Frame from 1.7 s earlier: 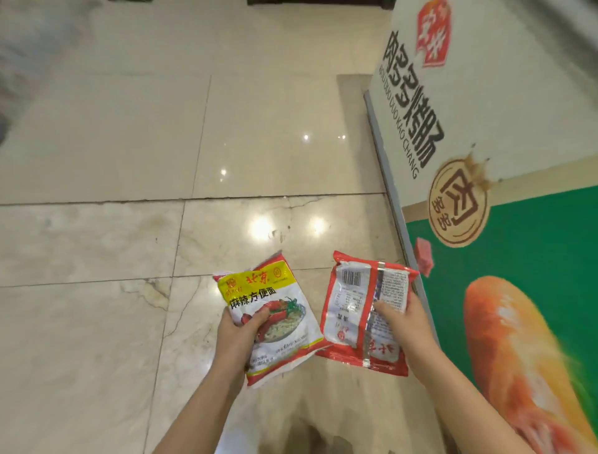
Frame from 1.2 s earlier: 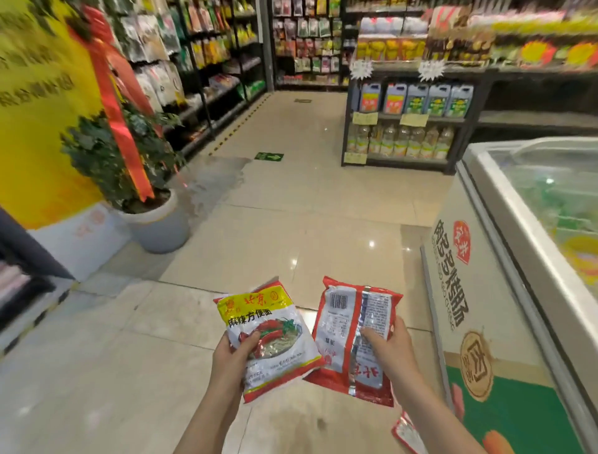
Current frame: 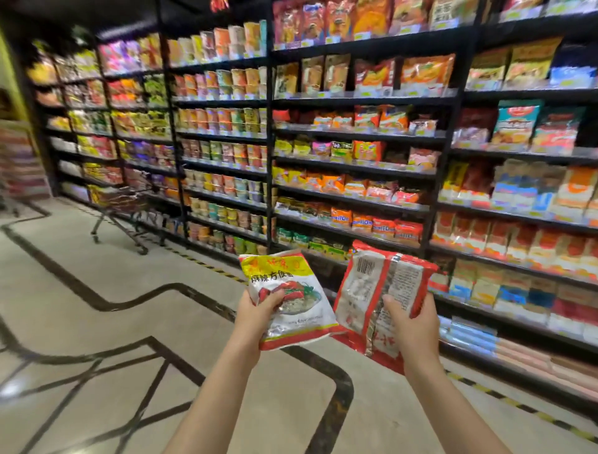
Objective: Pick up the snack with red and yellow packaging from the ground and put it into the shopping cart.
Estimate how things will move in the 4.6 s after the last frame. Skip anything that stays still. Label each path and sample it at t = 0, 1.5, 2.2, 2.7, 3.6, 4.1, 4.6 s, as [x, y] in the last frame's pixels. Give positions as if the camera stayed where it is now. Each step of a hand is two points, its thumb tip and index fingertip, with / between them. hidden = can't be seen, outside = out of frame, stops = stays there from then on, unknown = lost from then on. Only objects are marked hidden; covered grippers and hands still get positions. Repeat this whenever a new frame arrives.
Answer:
yellow, white and red noodle packet: [289, 299] [191, 187] [170, 172] [153, 167] [126, 168] [116, 170] [110, 184]
red-edged white noodle packet: [382, 303] [221, 181] [191, 164] [173, 163] [145, 164] [134, 168] [123, 181]
left hand: [284, 291]/[277, 285] [189, 181]/[185, 182] [169, 168]/[165, 168] [151, 164]/[149, 162] [123, 165]/[122, 166] [115, 166]/[112, 169] [107, 181]/[104, 182]
right hand: [385, 292]/[401, 282] [224, 178]/[226, 175] [192, 165]/[193, 162] [176, 163]/[177, 161] [147, 164]/[148, 163] [135, 167]/[136, 167] [123, 181]/[124, 180]

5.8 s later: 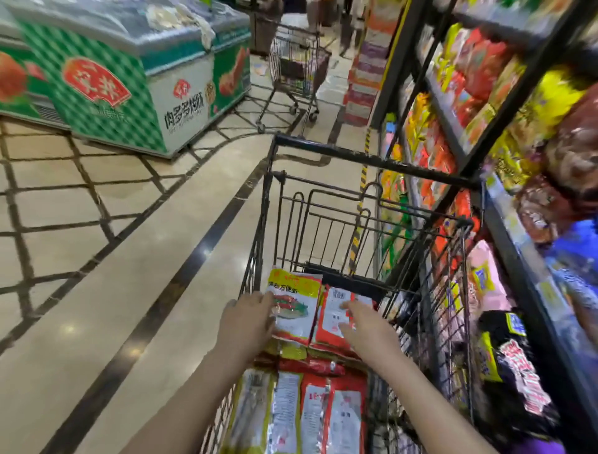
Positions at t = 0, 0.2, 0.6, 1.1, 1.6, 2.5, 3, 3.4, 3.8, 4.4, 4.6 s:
left hand: [264, 350]/[263, 319] [160, 413]/[160, 369] unknown
right hand: [341, 318]/[339, 299] [269, 353]/[266, 321] unknown

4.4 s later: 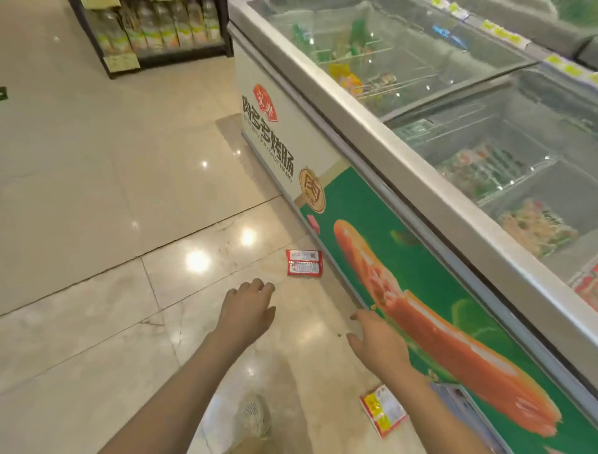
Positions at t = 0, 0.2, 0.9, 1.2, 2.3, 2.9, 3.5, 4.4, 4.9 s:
red-edged white noodle packet: [305, 263] [305, 263] [304, 265] [304, 272] [352, 353] [339, 336] [348, 347] hidden hidden
yellow, white and red noodle packet: [386, 408] [386, 408] hidden hidden [384, 402] [364, 382] [370, 400] hidden hidden
left hand: [275, 299]/[273, 279] [279, 258]/[278, 245] [299, 255]/[297, 245] [306, 263]/[304, 250] [359, 350]/[361, 347] [347, 333]/[349, 330] [354, 339]/[359, 336] unknown
right hand: [347, 329]/[349, 311] [332, 284]/[335, 275] [319, 271]/[321, 266] [325, 281]/[328, 276] [381, 399]/[393, 421] [366, 381]/[371, 380] [372, 399]/[380, 397] unknown

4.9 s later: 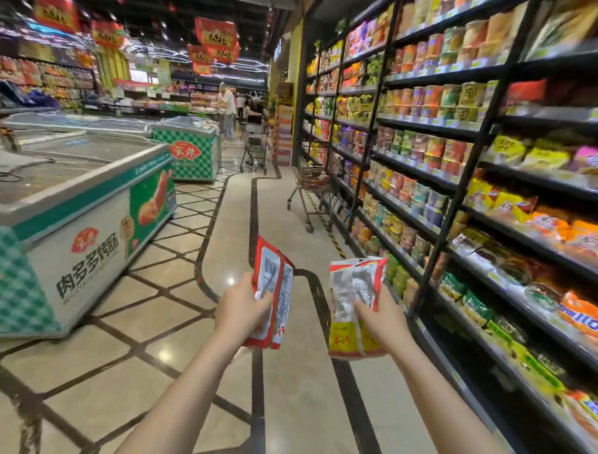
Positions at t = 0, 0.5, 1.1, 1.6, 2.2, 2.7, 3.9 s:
red-edged white noodle packet: [270, 294] [332, 206] [336, 171] [333, 158] [328, 154] [321, 152] [312, 176]
yellow, white and red noodle packet: [356, 308] [388, 221] [361, 184] [356, 163] [347, 157] [335, 158] [323, 177]
left hand: [267, 290]/[263, 280] [334, 199]/[332, 197] [337, 166]/[336, 164] [333, 155]/[331, 153] [328, 151]/[325, 152] [321, 149]/[318, 152] [311, 174]/[307, 175]
right hand: [354, 296]/[361, 276] [388, 215]/[396, 209] [366, 179]/[366, 174] [359, 158]/[360, 156] [350, 154]/[350, 152] [338, 155]/[338, 154] [328, 175]/[328, 176]

